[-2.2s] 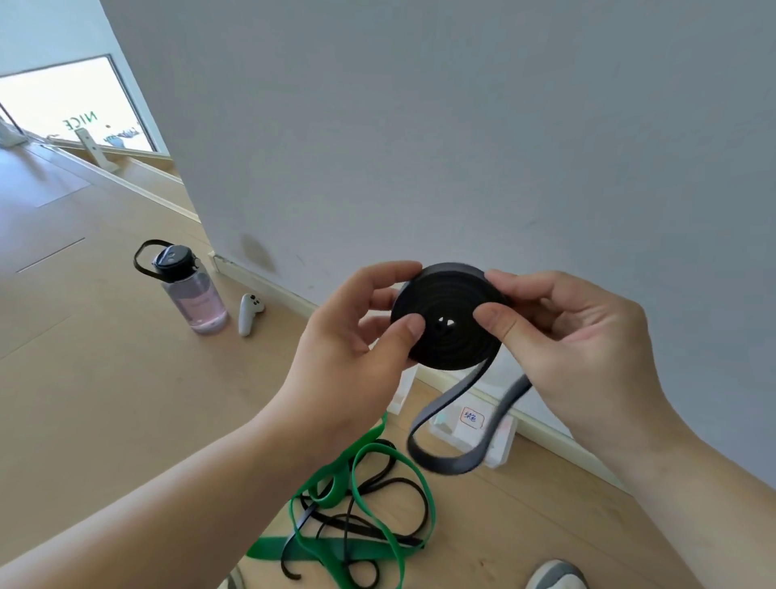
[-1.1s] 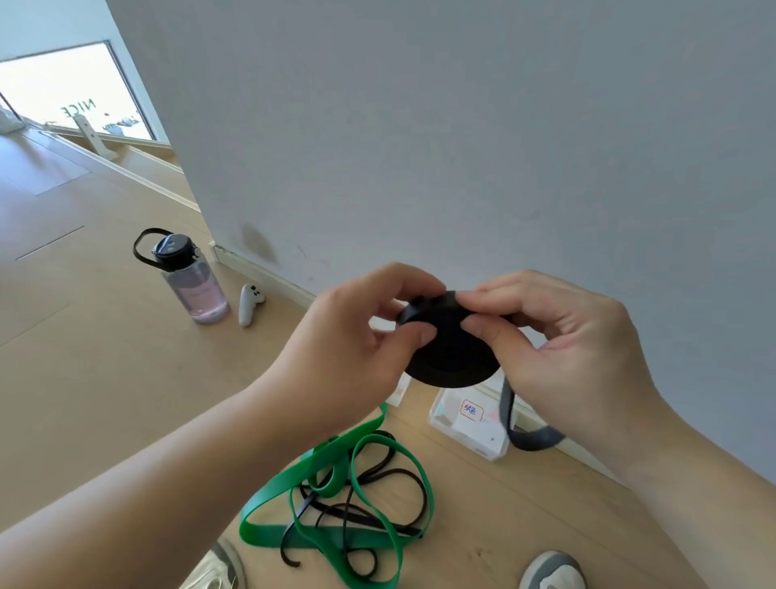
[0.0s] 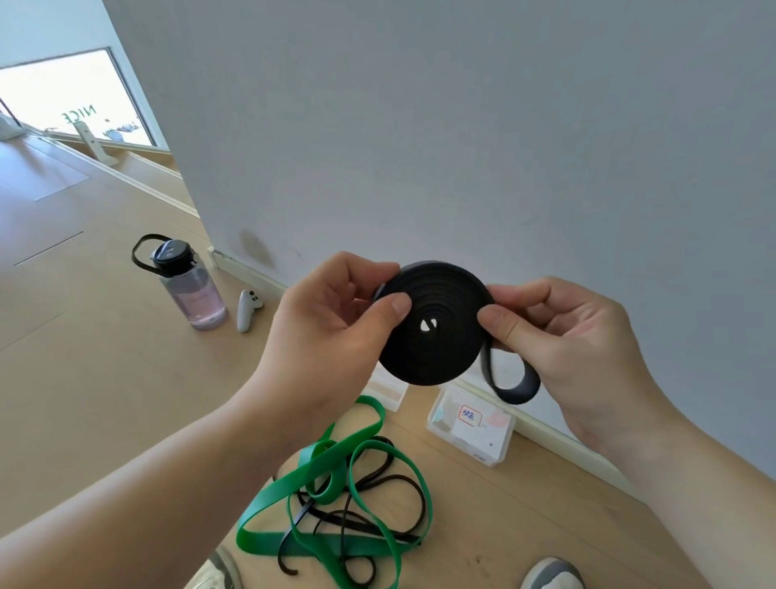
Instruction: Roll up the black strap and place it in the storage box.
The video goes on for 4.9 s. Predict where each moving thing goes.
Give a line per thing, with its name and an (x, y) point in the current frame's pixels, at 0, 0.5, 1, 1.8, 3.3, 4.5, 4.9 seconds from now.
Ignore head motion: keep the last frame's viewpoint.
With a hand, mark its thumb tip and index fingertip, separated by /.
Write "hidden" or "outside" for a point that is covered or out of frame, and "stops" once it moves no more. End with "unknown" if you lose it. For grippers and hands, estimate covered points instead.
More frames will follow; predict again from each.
wide black strap: (432, 324) (447, 366) (457, 365) (446, 334) (451, 381) (378, 382) (351, 402)
left hand: (402, 304)/(399, 284) (426, 339)/(440, 313) (429, 357)/(424, 330) (403, 314)/(413, 288) (424, 351)/(439, 318) (364, 367)/(379, 337) (341, 390)/(344, 374)
right hand: (484, 314)/(487, 301) (462, 343)/(469, 326) (476, 330)/(466, 313) (485, 323)/(487, 298) (466, 350)/(472, 319) (374, 356)/(382, 342) (363, 362)/(365, 363)

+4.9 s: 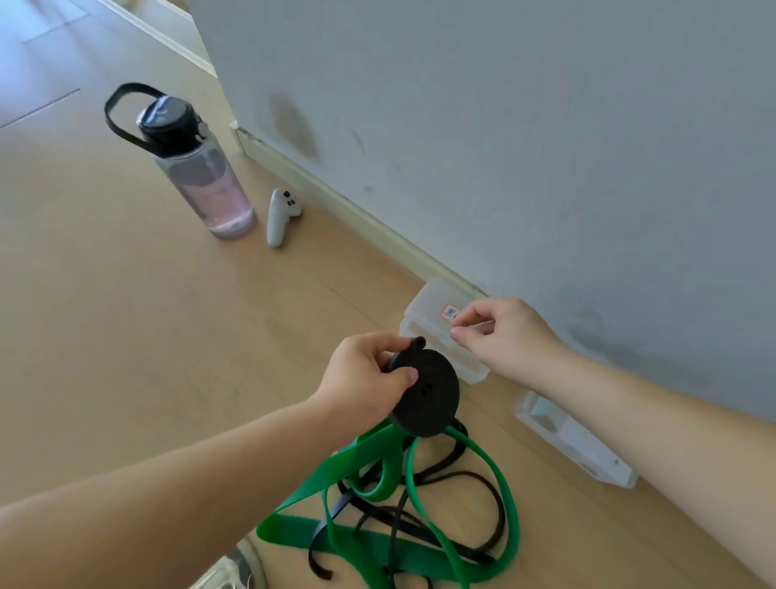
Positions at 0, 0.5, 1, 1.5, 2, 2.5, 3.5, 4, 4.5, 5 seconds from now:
wide black strap: (426, 390) (423, 381) (416, 329) (439, 334) (455, 331) (461, 332) (450, 366) stops
translucent hinged storage box: (439, 325) (437, 321) (465, 339) (465, 330) (465, 312) (466, 311) (462, 328) stops
left hand: (412, 369)/(418, 344) (412, 366)/(406, 342) (401, 320)/(399, 294) (428, 314)/(438, 290) (445, 309)/(467, 292) (449, 318)/(476, 306) (433, 333)/(444, 325) (444, 334)/(449, 338) (446, 326)/(442, 338) (445, 330)/(441, 339)
right hand: (450, 330)/(453, 331) (438, 359)/(438, 312) (480, 324)/(479, 307) (501, 311)/(504, 291) (462, 361)/(490, 274) (478, 332)/(481, 307) (471, 340)/(474, 349) (470, 347)/(470, 343) (470, 341)/(467, 356) (471, 337)/(472, 349)

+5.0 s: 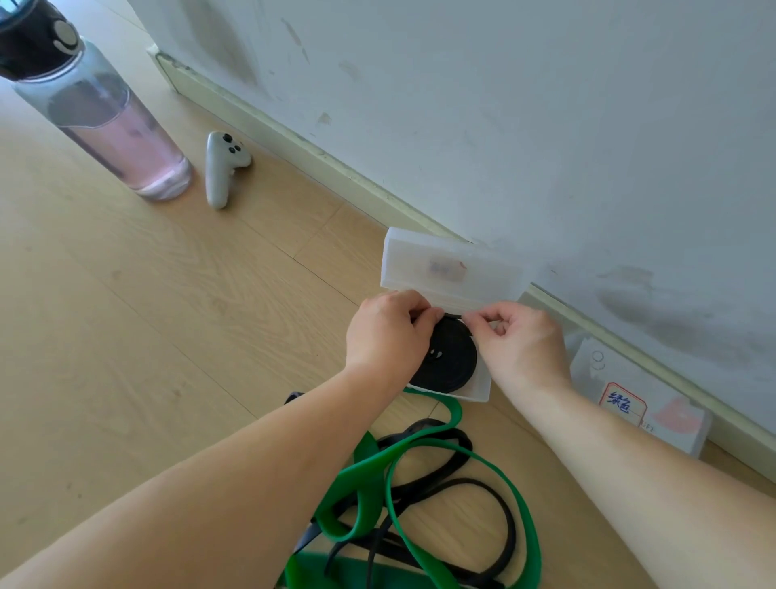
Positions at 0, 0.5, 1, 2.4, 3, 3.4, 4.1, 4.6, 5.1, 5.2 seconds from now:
wide black strap: (446, 355) (445, 360) (440, 356) (453, 346) (456, 347) (449, 343) (455, 336) stops
left hand: (434, 305)/(430, 317) (436, 311)/(439, 318) (425, 328)/(426, 321) (446, 362)/(451, 298) (449, 359)/(452, 305) (425, 346)/(435, 315) (439, 350)/(451, 302) (445, 360)/(459, 300) (442, 355)/(462, 306) (442, 356)/(462, 313)
right hand: (470, 313)/(472, 328) (475, 321)/(480, 349) (453, 345)/(456, 314) (454, 368)/(469, 297) (451, 368)/(471, 313) (457, 367)/(471, 313) (479, 305)/(485, 324) (486, 308)/(494, 343) (453, 353)/(467, 307) (450, 361)/(464, 312)

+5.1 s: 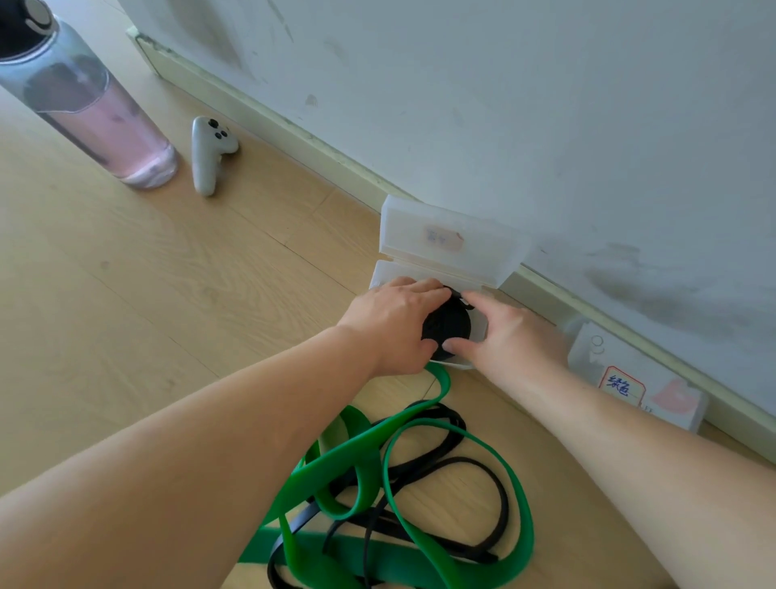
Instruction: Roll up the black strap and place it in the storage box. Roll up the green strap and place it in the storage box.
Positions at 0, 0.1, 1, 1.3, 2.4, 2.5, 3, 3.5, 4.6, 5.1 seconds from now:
wide black strap: (447, 323) (449, 325) (438, 308) (422, 288) stops
green strap: (371, 471) (371, 471) (371, 471) (371, 471) (373, 492) (366, 489) outside hidden hidden hidden
left hand: (435, 338)/(454, 289) (434, 338)/(454, 296) (428, 326)/(423, 277) (411, 335)/(424, 312) (369, 397)/(372, 365) (374, 392)/(370, 356) (464, 466)/(425, 383) unknown
right hand: (445, 336)/(458, 290) (442, 343)/(455, 295) (439, 338)/(452, 283) (464, 338)/(463, 315) (407, 360)/(413, 368) (406, 358)/(408, 364) (434, 369)/(454, 360) unknown

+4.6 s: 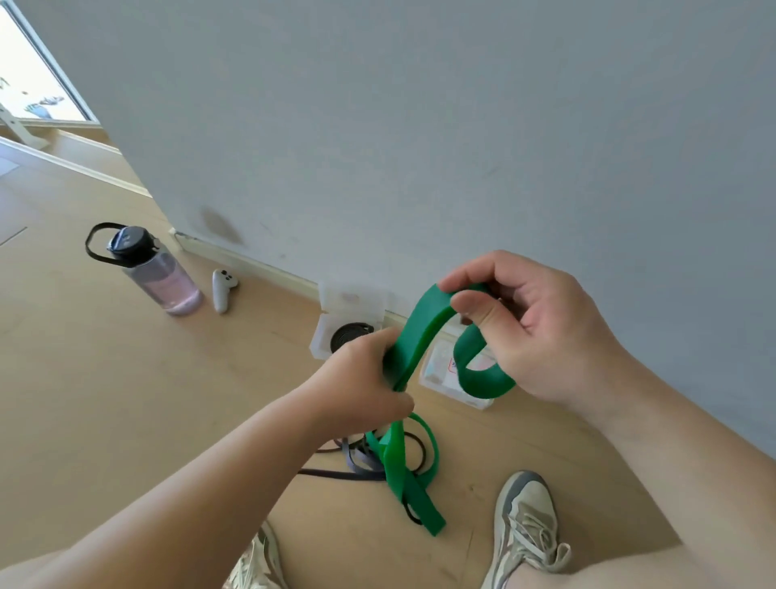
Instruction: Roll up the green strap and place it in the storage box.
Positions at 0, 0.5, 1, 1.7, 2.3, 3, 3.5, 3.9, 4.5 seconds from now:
green strap: (410, 358) (441, 321) (444, 333) (433, 302) (425, 381) (460, 357) (453, 383) (472, 336) (457, 412)
left hand: (402, 401)/(402, 377) (449, 329)/(409, 284) (432, 350)/(424, 301) (385, 331)/(391, 278) (414, 362)/(418, 295) (452, 370)/(436, 342) (420, 403)/(438, 372) (394, 365)/(407, 315) (442, 354)/(443, 335)
right hand: (453, 296)/(443, 293) (504, 319)/(478, 315) (436, 331)/(433, 302) (504, 348)/(500, 330) (434, 370)/(416, 322) (475, 402)/(492, 368) (467, 351)/(460, 332) (537, 316)/(535, 309) (454, 361)/(477, 343)

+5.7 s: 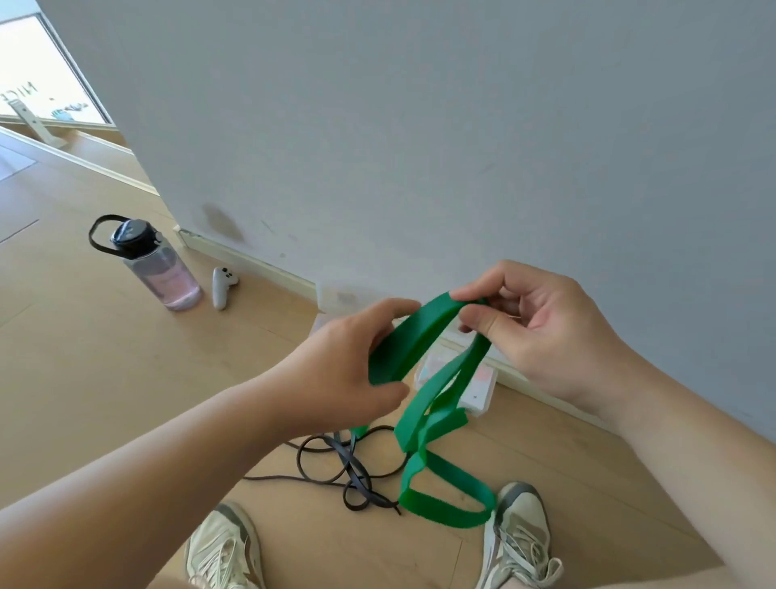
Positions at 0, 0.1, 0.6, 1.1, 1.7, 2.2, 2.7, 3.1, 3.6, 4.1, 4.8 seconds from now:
green strap: (433, 370) (443, 361) (425, 400) (473, 393) (471, 411) (457, 412) (438, 413) (445, 421) (439, 390) (443, 393) (431, 389)
left hand: (407, 386)/(425, 307) (387, 364)/(409, 303) (411, 336)/(417, 326) (419, 344)/(426, 286) (452, 309)/(461, 294) (426, 306)/(439, 287) (412, 294)/(414, 290) (421, 307)/(419, 305) (427, 296)/(412, 303) (423, 294)/(428, 294) (401, 286)/(401, 278)
right hand: (462, 316)/(453, 306) (479, 302)/(471, 296) (438, 375)/(446, 329) (476, 296)/(461, 288) (469, 323)/(468, 300) (468, 301)/(460, 304) (441, 306)/(445, 311) (452, 304)/(451, 310) (453, 283)/(449, 298) (442, 289)/(442, 296) (440, 300)/(434, 288)

